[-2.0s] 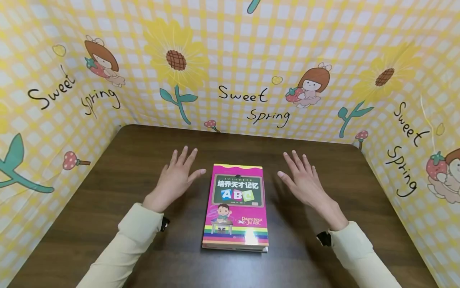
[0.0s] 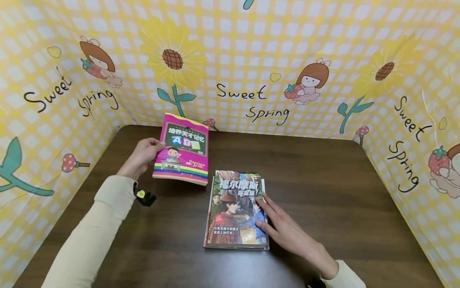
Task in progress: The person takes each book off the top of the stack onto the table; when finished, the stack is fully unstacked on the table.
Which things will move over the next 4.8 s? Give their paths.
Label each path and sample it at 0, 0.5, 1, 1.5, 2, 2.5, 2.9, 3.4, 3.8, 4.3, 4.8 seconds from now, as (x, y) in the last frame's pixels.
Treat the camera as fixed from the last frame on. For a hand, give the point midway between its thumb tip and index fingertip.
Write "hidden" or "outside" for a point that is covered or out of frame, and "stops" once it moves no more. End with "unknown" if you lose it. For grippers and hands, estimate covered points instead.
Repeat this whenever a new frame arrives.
Sherlock Holmes book with forest cover: (236, 207) (236, 207) (236, 207) (236, 207) (236, 207) (236, 207) (237, 207) (234, 206) (231, 206) (223, 205) (214, 203)

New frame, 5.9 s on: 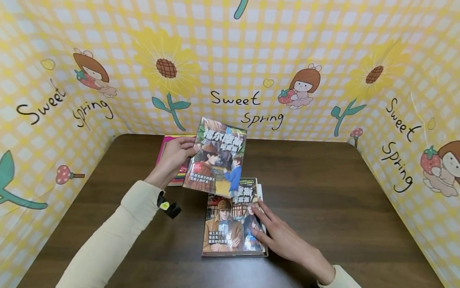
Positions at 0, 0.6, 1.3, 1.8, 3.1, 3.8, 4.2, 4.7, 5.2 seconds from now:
Sherlock Holmes book with brown-coated detective: (234, 217) (234, 217) (234, 217) (234, 217) (234, 217) (234, 217) (237, 213) (243, 213) (250, 212)
left hand: (190, 143) (195, 143) (202, 153) (216, 164) (200, 176) (206, 215) (209, 219) (213, 224) (212, 227)

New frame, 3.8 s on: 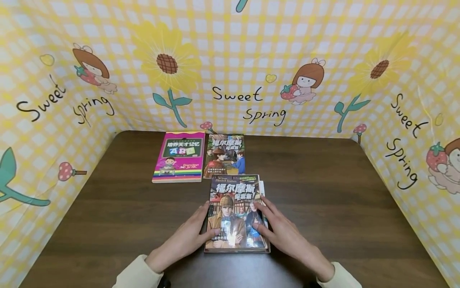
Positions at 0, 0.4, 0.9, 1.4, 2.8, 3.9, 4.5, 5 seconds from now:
Sherlock Holmes book with brown-coated detective: (236, 211) (238, 212) (245, 212) (252, 210) (267, 151) (266, 155) stops
left hand: (208, 212) (211, 216) (215, 222) (214, 225) stops
right hand: (245, 211) (249, 211) (254, 211) (264, 204) (277, 151) (273, 155) (274, 159) (263, 173)

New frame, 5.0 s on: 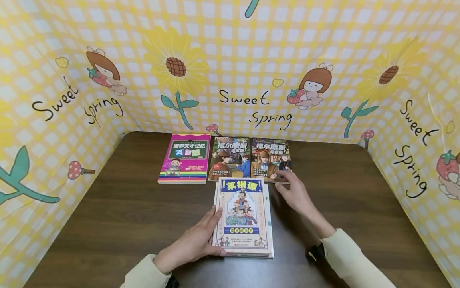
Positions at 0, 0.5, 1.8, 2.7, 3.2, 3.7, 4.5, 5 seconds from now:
right hand: (268, 177) (250, 201) (250, 204) (251, 204) stops

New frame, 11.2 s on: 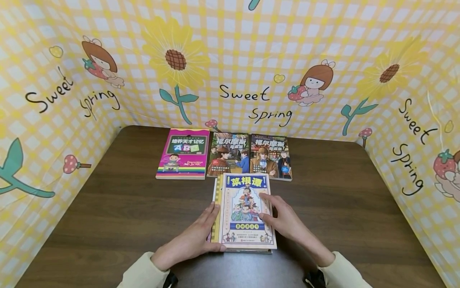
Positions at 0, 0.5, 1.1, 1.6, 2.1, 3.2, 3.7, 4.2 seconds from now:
cream book with blue and yellow title: (247, 208) (248, 206) (274, 192) (320, 161) (317, 156) (310, 161) stops
right hand: (252, 203) (253, 203) (281, 184) (326, 154) (320, 150) (312, 152) (263, 181) (253, 196)

